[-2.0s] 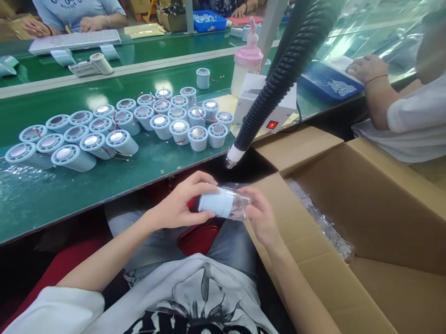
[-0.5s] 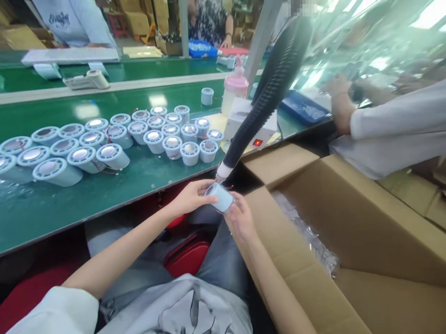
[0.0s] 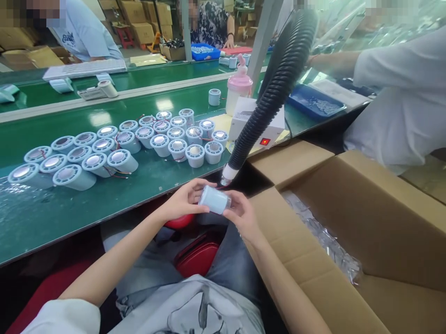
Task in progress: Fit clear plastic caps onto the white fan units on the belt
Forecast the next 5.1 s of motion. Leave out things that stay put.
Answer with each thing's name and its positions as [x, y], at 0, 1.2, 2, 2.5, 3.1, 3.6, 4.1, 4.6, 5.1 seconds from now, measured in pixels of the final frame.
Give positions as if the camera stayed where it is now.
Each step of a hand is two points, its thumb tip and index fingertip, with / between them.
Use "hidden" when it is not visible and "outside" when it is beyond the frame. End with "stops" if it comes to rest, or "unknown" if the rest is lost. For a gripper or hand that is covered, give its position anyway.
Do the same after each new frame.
pale blue-white fan unit: [214, 199] [208, 249] [207, 249] [227, 197] [217, 202] [208, 243] [209, 254] [210, 257] [208, 250]
clear plastic cap: [217, 200] [215, 249] [213, 249] [229, 200] [221, 204] [214, 243] [215, 255] [216, 257] [213, 251]
left hand: [208, 213]/[212, 187] [197, 277]/[215, 229] [195, 277]/[212, 223] [222, 194]/[226, 174] [210, 212]/[216, 181] [198, 273]/[213, 218] [194, 285]/[214, 231] [196, 287]/[214, 244] [197, 282]/[211, 226]
right hand: [223, 212]/[226, 195] [224, 238]/[221, 233] [223, 235]/[221, 233] [240, 197]/[231, 198] [231, 203]/[226, 200] [221, 262]/[221, 231] [223, 240]/[222, 239] [221, 226]/[213, 271] [219, 271]/[212, 242]

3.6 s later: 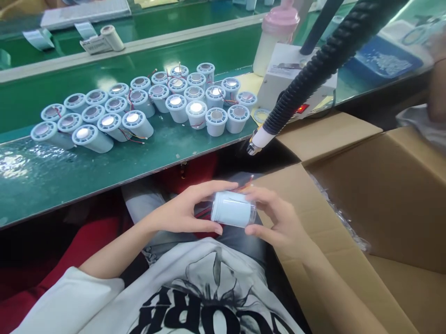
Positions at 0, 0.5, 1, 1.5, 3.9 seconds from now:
pale blue-white fan unit: [231, 209] [228, 221] [226, 223] [225, 217] [191, 68]
clear plastic cap: [237, 210] [234, 222] [232, 224] [229, 217] [191, 70]
pale blue-white fan unit: [138, 124] [138, 124] [138, 124] [138, 124] [159, 148]
left hand: [221, 234]/[238, 185] [217, 245]/[240, 197] [218, 246]/[240, 209] [220, 242]/[235, 192] [176, 155]/[166, 152]
right hand: [245, 227]/[245, 198] [249, 207]/[243, 207] [245, 194]/[233, 234] [240, 235]/[237, 208] unknown

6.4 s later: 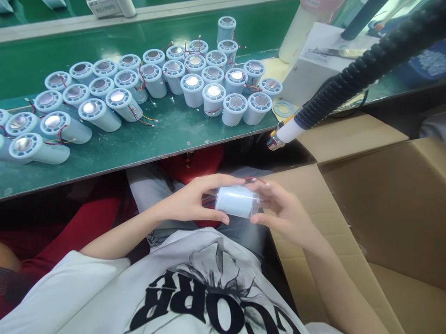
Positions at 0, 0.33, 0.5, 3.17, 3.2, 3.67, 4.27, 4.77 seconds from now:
pale blue-white fan unit: [234, 201] [235, 204] [235, 204] [205, 17] stops
clear plastic cap: [240, 202] [242, 205] [242, 205] [205, 21] stops
pale blue-white fan unit: [124, 104] [124, 104] [124, 104] hidden hidden [122, 114] [199, 173] [223, 186]
right hand: [248, 218]/[249, 190] [253, 207]/[250, 191] [254, 200]/[250, 192] unknown

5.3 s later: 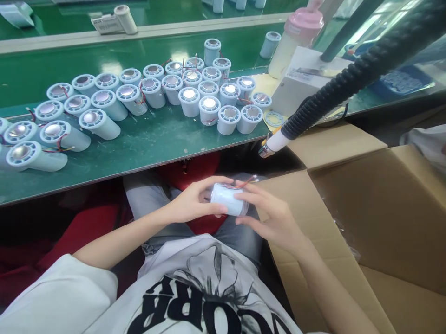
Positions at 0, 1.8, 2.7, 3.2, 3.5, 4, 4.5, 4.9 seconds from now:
pale blue-white fan unit: [226, 199] outside outside stops
clear plastic cap: [233, 200] hidden hidden [214, 185] [223, 197] [219, 197] [217, 200] [221, 206]
pale blue-white fan unit: [100, 123] [100, 123] [109, 137] [193, 210] [203, 195] [212, 197] [212, 199] [215, 206]
left hand: [227, 209]/[234, 182] outside [111, 134]/[95, 130] [202, 190]/[206, 198] [210, 199]/[212, 185] [214, 215]/[221, 182] [211, 216]/[218, 183] [210, 228]/[224, 186]

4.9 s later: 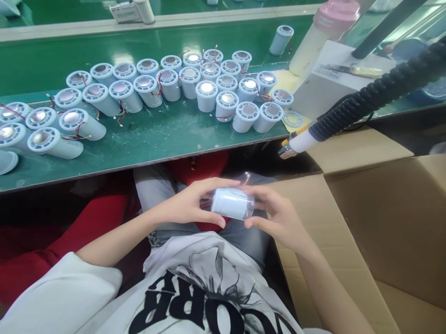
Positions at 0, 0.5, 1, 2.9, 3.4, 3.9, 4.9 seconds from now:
pale blue-white fan unit: [230, 203] [232, 205] [233, 207] [250, 160] [230, 163] [210, 167] [245, 198]
clear plastic cap: hidden hidden hidden hidden hidden [371, 228] [257, 200]
left hand: [225, 226]/[241, 184] [226, 229]/[244, 186] [224, 231]/[245, 188] [260, 156]/[272, 158] unknown
right hand: [243, 221]/[243, 194] [250, 208]/[246, 194] [252, 190]/[238, 204] unknown

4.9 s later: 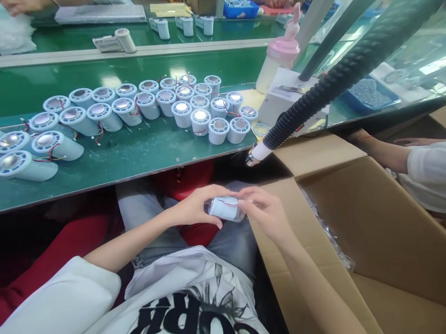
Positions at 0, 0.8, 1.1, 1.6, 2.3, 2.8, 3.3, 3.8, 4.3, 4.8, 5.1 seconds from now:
pale blue-white fan unit: [224, 208] [229, 213] [230, 215] [231, 218] [232, 217] [240, 175] [239, 176] [240, 171] [236, 183] [233, 217] [234, 215]
clear plastic cap: [231, 209] [235, 213] [236, 216] [238, 220] [239, 218] [243, 177] [242, 177] [242, 175] [240, 186] [240, 218] [241, 217]
left hand: [224, 229]/[236, 195] [223, 236]/[239, 193] [223, 239]/[241, 196] [220, 242]/[241, 199] [222, 238]/[242, 196] [238, 181]/[247, 149] [234, 184]/[243, 159] [245, 172]/[252, 152] [231, 196]/[242, 167] [224, 237]/[246, 199] [225, 236]/[240, 196]
right hand: [239, 200]/[242, 211] [241, 227]/[240, 203] [245, 221]/[243, 203] [248, 203]/[239, 212] [245, 198]/[231, 225] [248, 172]/[233, 178] [245, 171]/[232, 178] [240, 171]/[231, 177] [246, 177]/[232, 188] [249, 196]/[232, 230] [244, 245]/[251, 201]

